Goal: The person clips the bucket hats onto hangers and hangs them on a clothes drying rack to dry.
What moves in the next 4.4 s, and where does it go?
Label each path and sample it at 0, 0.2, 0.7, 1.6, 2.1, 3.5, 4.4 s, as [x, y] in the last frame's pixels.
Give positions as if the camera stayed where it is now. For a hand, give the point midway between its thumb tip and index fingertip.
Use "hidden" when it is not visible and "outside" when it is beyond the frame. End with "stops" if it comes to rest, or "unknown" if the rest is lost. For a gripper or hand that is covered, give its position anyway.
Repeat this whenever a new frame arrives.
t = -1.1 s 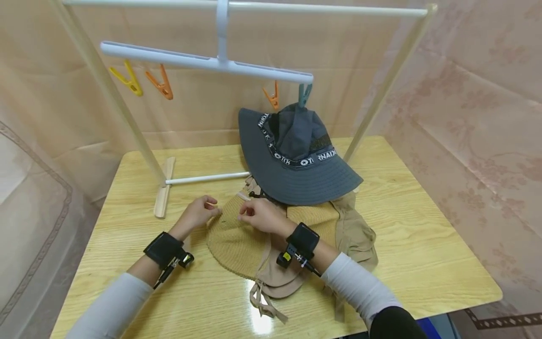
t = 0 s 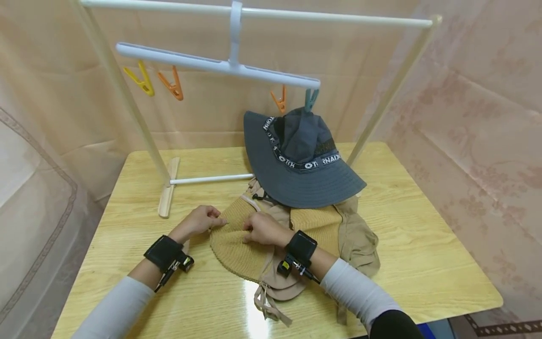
left hand: [224, 219] [224, 219] [224, 220] [225, 215] [225, 211] [217, 198] [218, 200]
right hand: [245, 239] [246, 239] [247, 239] [247, 236] [247, 231] [243, 221] [238, 218]

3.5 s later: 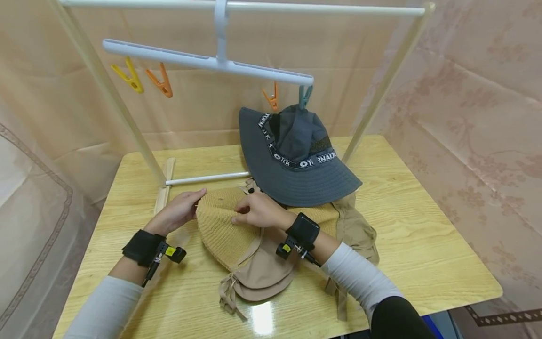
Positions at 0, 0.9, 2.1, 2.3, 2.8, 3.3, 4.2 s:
straw bucket hat with pinkish-beige brim: [243, 245] [240, 243] [237, 242] [237, 240] [234, 239] [230, 236] [228, 234]
left hand: [210, 197] [211, 199] [211, 198] [212, 193] [213, 189] [214, 187] [215, 182]
right hand: [235, 221] [231, 218] [230, 214] [230, 212] [231, 208] [230, 207] [231, 201]

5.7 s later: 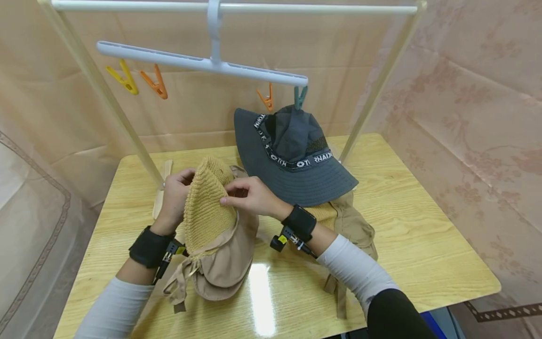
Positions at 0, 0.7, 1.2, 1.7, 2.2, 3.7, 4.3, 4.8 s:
straw bucket hat with pinkish-beige brim: [218, 232] [213, 223] [215, 216] [217, 213] [217, 210] [227, 199] [232, 181] [238, 175]
left hand: [209, 174] [205, 167] [205, 164] [205, 161] [205, 157] [212, 145] [215, 138] [224, 137]
right hand: [222, 200] [217, 192] [218, 186] [218, 183] [217, 180] [226, 166] [246, 138] [261, 123]

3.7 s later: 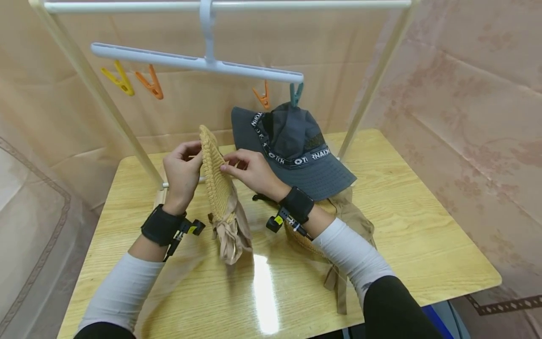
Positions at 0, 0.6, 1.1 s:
straw bucket hat with pinkish-beige brim: [224, 198] [229, 180] [235, 174]
left hand: [208, 145] [211, 137] [220, 136]
right hand: [223, 165] [242, 137] [257, 122]

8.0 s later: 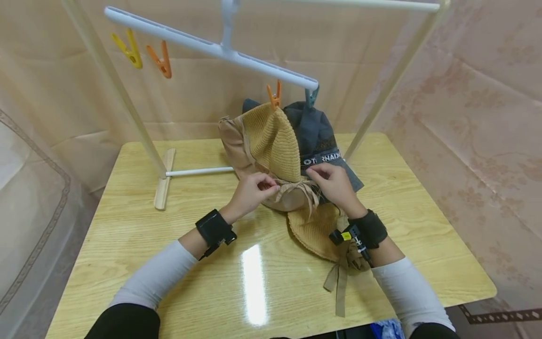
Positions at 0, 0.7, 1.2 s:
left hand: [278, 188] [285, 206] [284, 208]
right hand: [307, 171] [315, 200] [315, 208]

